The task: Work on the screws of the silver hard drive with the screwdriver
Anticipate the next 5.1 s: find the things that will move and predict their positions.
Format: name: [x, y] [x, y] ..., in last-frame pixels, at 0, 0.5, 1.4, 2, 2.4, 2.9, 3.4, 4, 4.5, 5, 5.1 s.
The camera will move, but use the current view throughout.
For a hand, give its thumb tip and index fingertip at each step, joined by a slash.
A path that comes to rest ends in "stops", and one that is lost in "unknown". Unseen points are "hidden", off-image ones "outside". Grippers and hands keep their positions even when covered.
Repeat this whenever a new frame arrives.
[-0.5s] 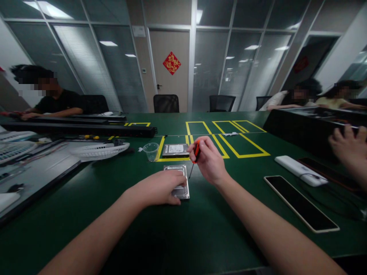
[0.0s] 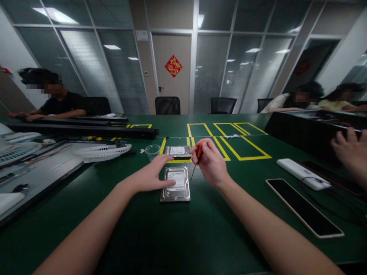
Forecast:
orange and black screwdriver: [198, 156] [198, 156] [202, 161] [198, 167] [194, 171] [194, 170] [194, 171] stops
left hand: [175, 183]/[176, 160] [173, 189]/[178, 171] stops
right hand: [202, 143]/[201, 147] [202, 143]/[200, 146] [205, 146]/[201, 150] [205, 153]/[196, 157] [201, 157]/[192, 162] [200, 158]/[191, 163] [199, 158]/[191, 163] [197, 159]/[187, 163] stops

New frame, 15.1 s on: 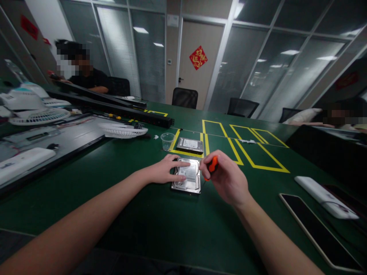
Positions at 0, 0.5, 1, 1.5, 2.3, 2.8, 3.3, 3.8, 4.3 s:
right hand: [218, 155]/[208, 162] [222, 154]/[207, 160] [218, 157]/[211, 162] [215, 159]/[215, 165] [220, 155]/[211, 163] [215, 160]/[215, 164] [215, 162]/[215, 167] [219, 158]/[212, 167] [222, 155]/[211, 165]

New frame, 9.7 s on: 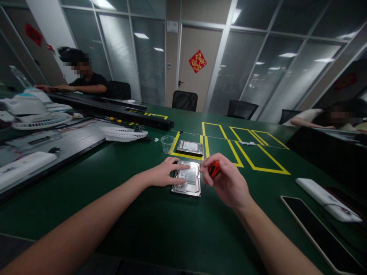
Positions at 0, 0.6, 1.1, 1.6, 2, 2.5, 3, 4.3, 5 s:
right hand: [219, 160]/[209, 165] [217, 160]/[210, 164] [215, 162]/[214, 168] [217, 160]/[213, 167] [221, 157]/[209, 166] [216, 162]/[216, 169] [222, 157]/[212, 169] stops

